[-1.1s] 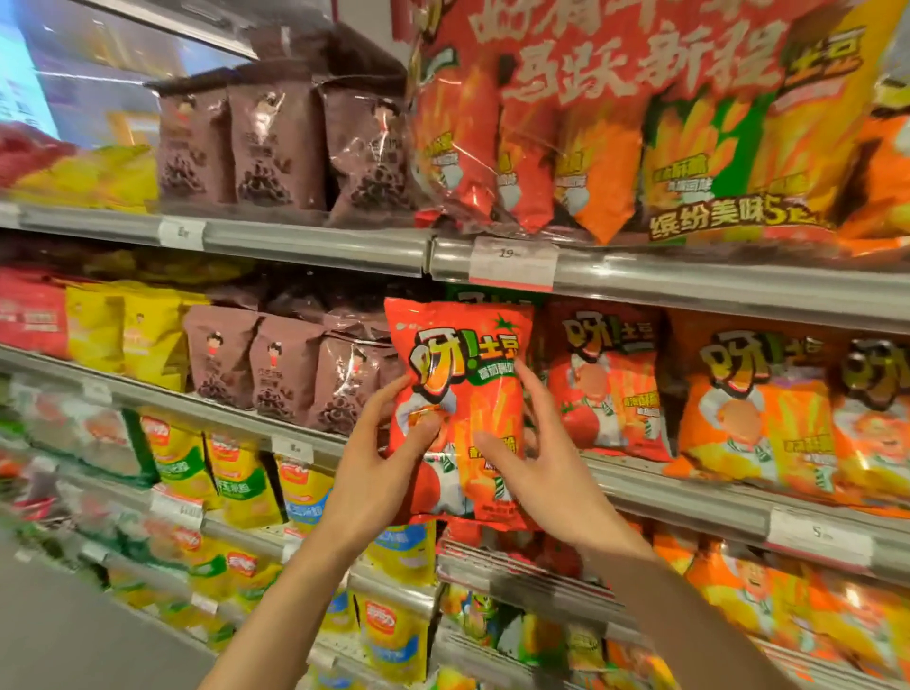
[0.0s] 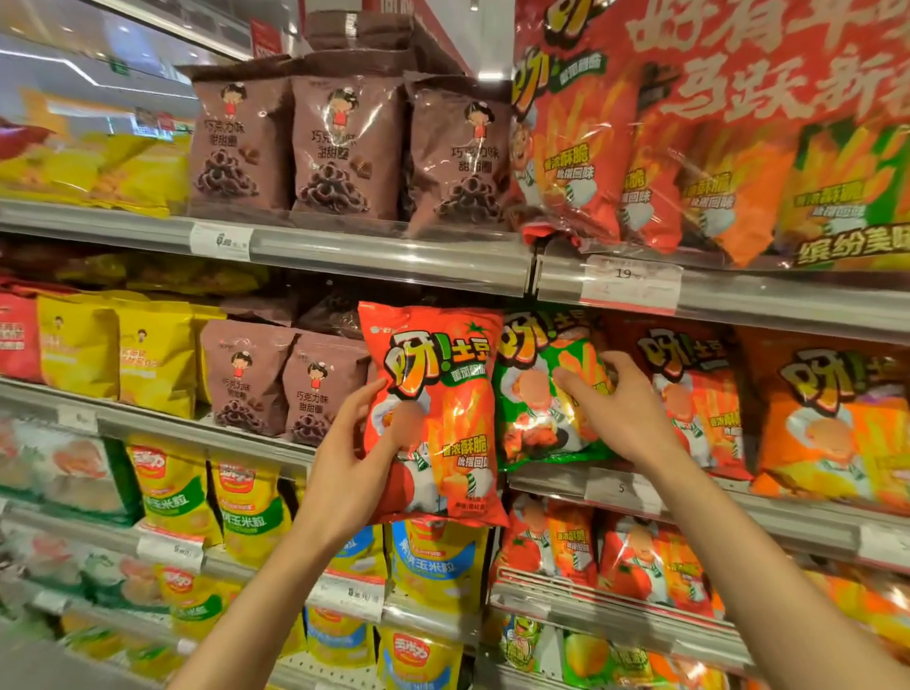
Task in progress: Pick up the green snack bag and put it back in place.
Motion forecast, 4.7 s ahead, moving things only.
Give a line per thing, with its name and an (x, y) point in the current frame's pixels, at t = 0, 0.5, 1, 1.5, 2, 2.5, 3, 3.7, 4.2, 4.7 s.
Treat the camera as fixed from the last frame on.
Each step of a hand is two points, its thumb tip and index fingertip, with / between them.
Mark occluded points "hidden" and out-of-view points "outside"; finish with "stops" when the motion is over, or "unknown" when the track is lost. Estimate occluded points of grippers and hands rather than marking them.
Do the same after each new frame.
red snack bag: (434, 413) (555, 393) (564, 376) (570, 378) (569, 381) (568, 379) (568, 379) hidden hidden hidden
green snack bag: (552, 387) (712, 420) (748, 438) (737, 435) (725, 437) (709, 461) (765, 618) outside outside outside
left hand: (411, 418)/(392, 378) (537, 385)/(514, 350) (537, 357)/(515, 333) (565, 368)/(558, 331) (573, 378)/(546, 324) (660, 455)/(635, 404) (710, 602)/(695, 545) outside outside outside
right hand: (560, 368)/(594, 352) (735, 410)/(783, 387) (773, 438)/(821, 418) (766, 438)/(812, 417) (753, 445)/(796, 423) (728, 471)/(761, 452) (805, 624)/(801, 607) outside outside outside

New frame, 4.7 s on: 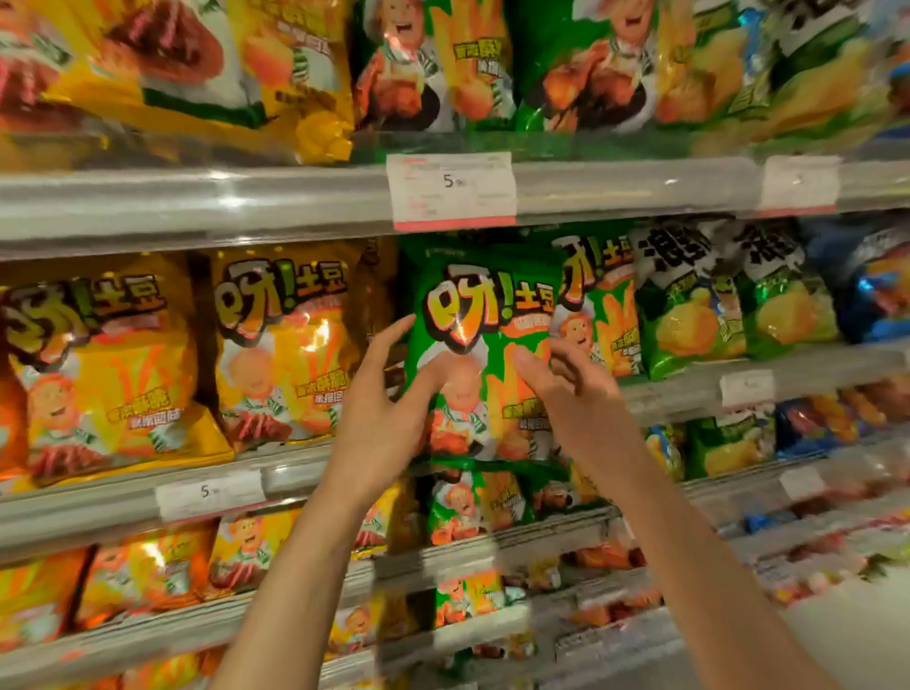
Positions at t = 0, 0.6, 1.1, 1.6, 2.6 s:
green snack bag: (483, 356) (466, 319) (455, 321) stops
left hand: (446, 355)/(421, 313) (454, 304)/(397, 258) (448, 312)/(403, 266) (427, 297)/(393, 237) (490, 323)/(458, 263)
right hand: (517, 362)/(529, 361) (490, 289)/(498, 281) (489, 323)/(495, 257) (465, 342)/(481, 248) (547, 326)/(569, 268)

